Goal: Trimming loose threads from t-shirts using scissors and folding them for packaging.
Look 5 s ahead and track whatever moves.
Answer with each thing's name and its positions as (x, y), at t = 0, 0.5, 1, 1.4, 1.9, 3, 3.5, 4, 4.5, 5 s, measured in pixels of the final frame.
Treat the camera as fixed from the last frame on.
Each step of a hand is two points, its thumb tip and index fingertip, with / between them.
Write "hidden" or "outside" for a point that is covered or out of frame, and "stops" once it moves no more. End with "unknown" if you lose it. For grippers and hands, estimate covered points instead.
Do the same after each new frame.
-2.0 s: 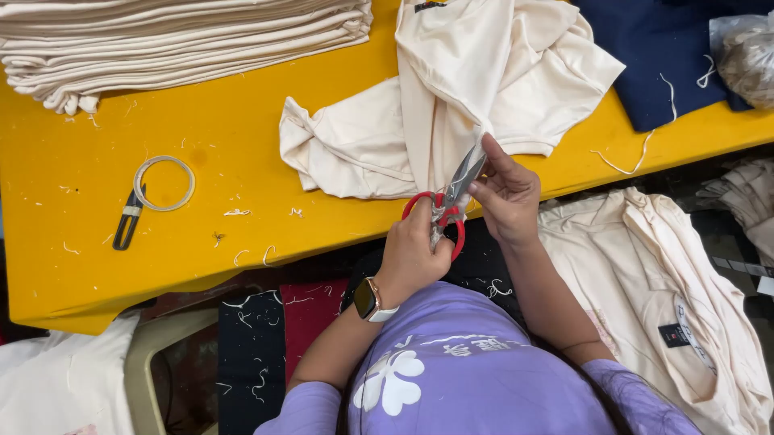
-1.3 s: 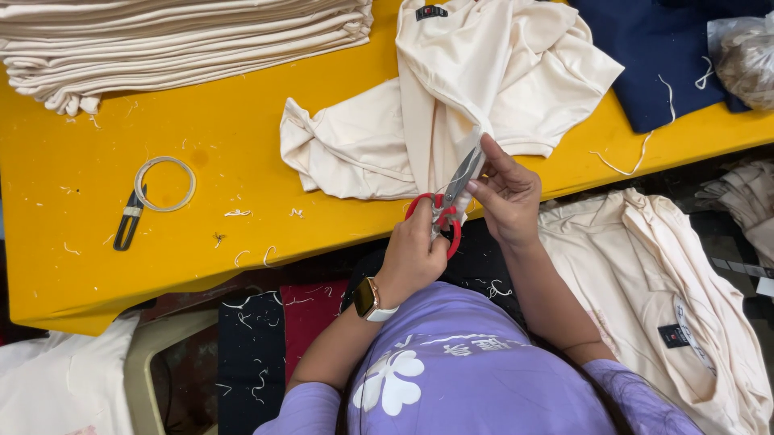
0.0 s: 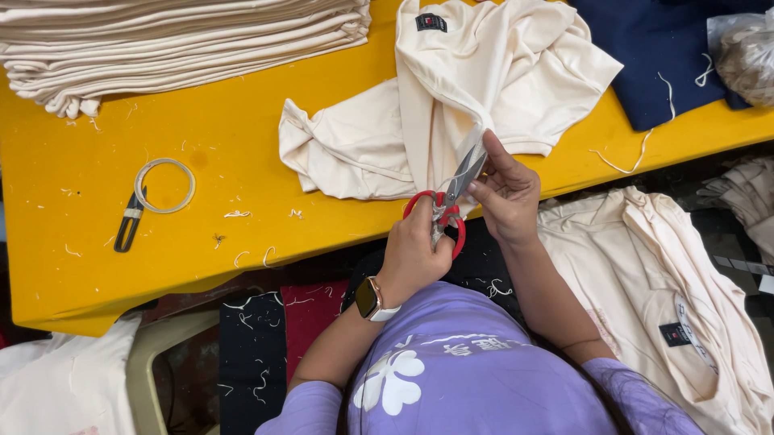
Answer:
right hand: (465, 186)/(490, 135) (473, 180)/(492, 143) (467, 187)/(489, 143) (474, 181)/(499, 138) (476, 175)/(495, 140) (479, 176)/(501, 135) (473, 180)/(500, 132) (477, 178)/(503, 134) (478, 180)/(502, 136) (485, 177)/(503, 142)

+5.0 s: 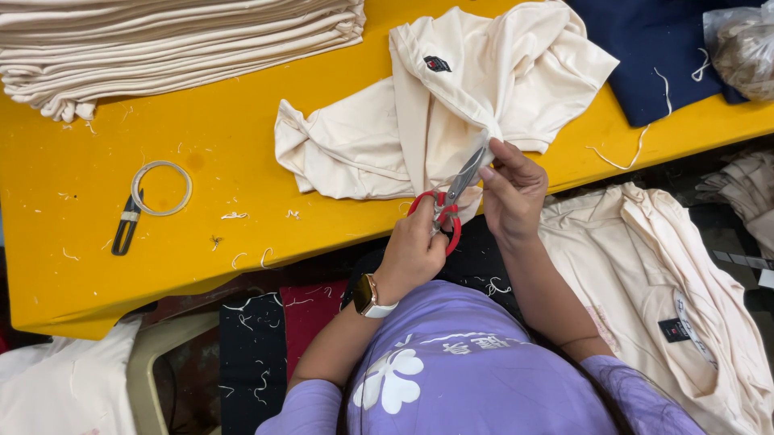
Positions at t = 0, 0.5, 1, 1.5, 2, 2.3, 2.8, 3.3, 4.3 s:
left hand: (438, 237)/(444, 217) (441, 238)/(447, 211) (441, 238)/(446, 210) (444, 235)/(445, 208) (445, 237)/(445, 211) (444, 233)/(450, 211) (447, 234)/(451, 206) (449, 233)/(450, 205) (450, 232)/(459, 210)
right hand: (482, 175)/(499, 140) (479, 185)/(503, 141) (478, 184)/(507, 137) (477, 179)/(507, 132) (479, 178)/(508, 134) (481, 178)/(507, 137) (476, 182)/(504, 135) (481, 180)/(508, 132) (495, 170)/(517, 136)

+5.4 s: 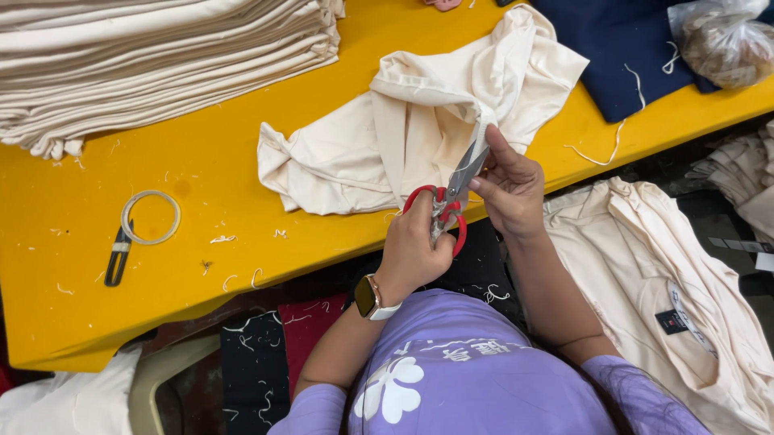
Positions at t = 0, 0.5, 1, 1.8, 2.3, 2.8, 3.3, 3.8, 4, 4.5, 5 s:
red-handled scissors: (449, 197) (449, 201) (450, 198) (454, 195) (435, 184) (197, 209) (189, 221) stops
cream FUBU t-shirt: (426, 120) (426, 123) (424, 122) (423, 124) (422, 124) (466, 148) (511, 172) (428, 195) (427, 189) (462, 162) (476, 183)
left hand: (441, 237)/(442, 208) (439, 238)/(444, 215) (441, 234)/(446, 208) (447, 234)/(447, 207) (432, 218)/(431, 188) (193, 218)/(183, 224) (329, 259)/(316, 255) (240, 206)/(239, 206) (230, 183)/(230, 185) (142, 67)/(155, 78) (377, 123)/(367, 122)
right hand: (469, 185)/(493, 131) (470, 178)/(495, 134) (466, 181)/(492, 135) (472, 181)/(503, 137) (478, 178)/(509, 135) unknown

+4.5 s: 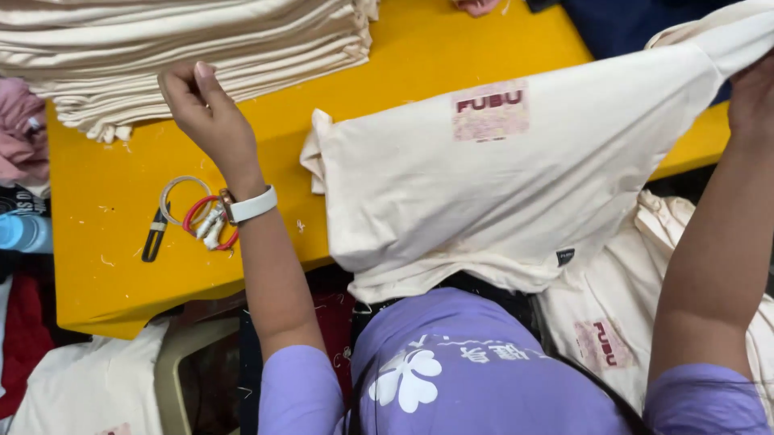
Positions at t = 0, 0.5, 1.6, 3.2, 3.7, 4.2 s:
cream FUBU t-shirt: (496, 175) (510, 197) (429, 235) (485, 222) (353, 22) (428, 144)
left hand: (211, 71)/(220, 82) (417, 133)/(407, 131) (372, 88)/(371, 94) (245, 153)/(225, 125) outside (96, 3)/outside
right hand: (710, 70)/(719, 61) (560, 157)/(556, 144) outside/(259, 429) outside unknown

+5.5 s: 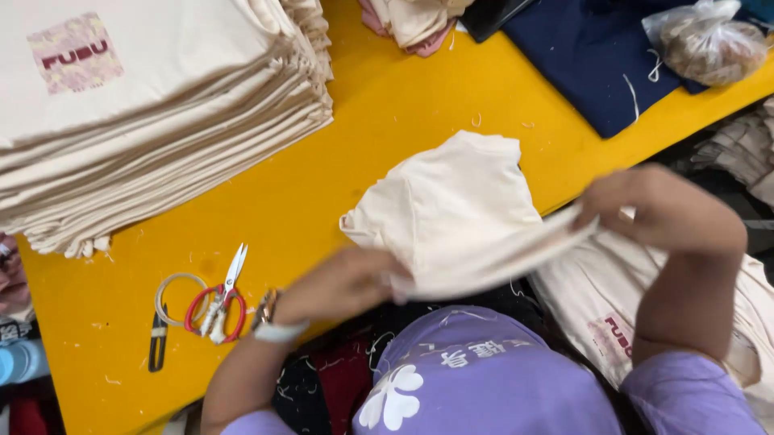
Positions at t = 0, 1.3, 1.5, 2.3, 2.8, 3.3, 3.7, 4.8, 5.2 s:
cream FUBU t-shirt: (453, 217) (449, 181) (449, 183) (462, 135) outside outside stops
cream FUBU t-shirt: (623, 302) (623, 302) (623, 302) (623, 302) (623, 302) (623, 302) (623, 302) (623, 302) (694, 327)
left hand: (394, 290)/(408, 282) (374, 232)/(371, 218) (370, 226)/(372, 218) (331, 271)/(320, 259) unknown
right hand: (598, 213)/(577, 229) (398, 211)/(396, 215) (402, 212)/(400, 209) (455, 104)/(451, 83) outside outside (554, 282)/(581, 264) outside (594, 286)/(633, 258)

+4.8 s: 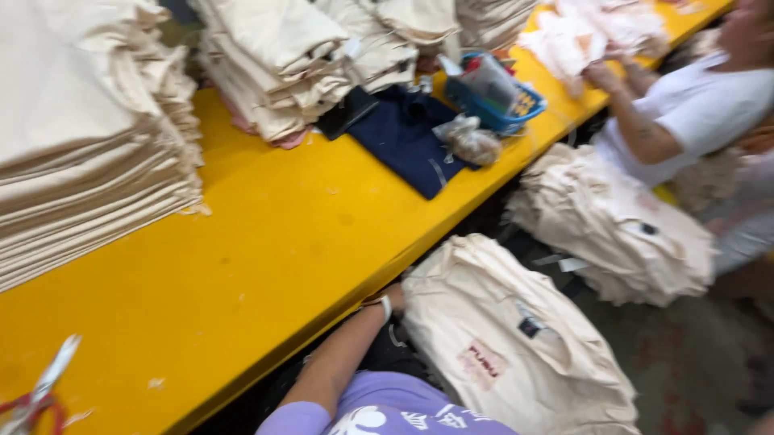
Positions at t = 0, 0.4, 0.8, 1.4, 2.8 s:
cream FUBU t-shirt: (514, 338) (515, 332) (453, 305) (246, 163) (274, 267)
left hand: (407, 297)/(406, 302) (412, 272)/(410, 265) (257, 281)/(263, 294) outside (127, 304)/(115, 279)
right hand: outside/(736, 262) (439, 317)/(461, 287) (575, 294)/(574, 277) (425, 140)/(393, 131) (227, 270)/(222, 206)

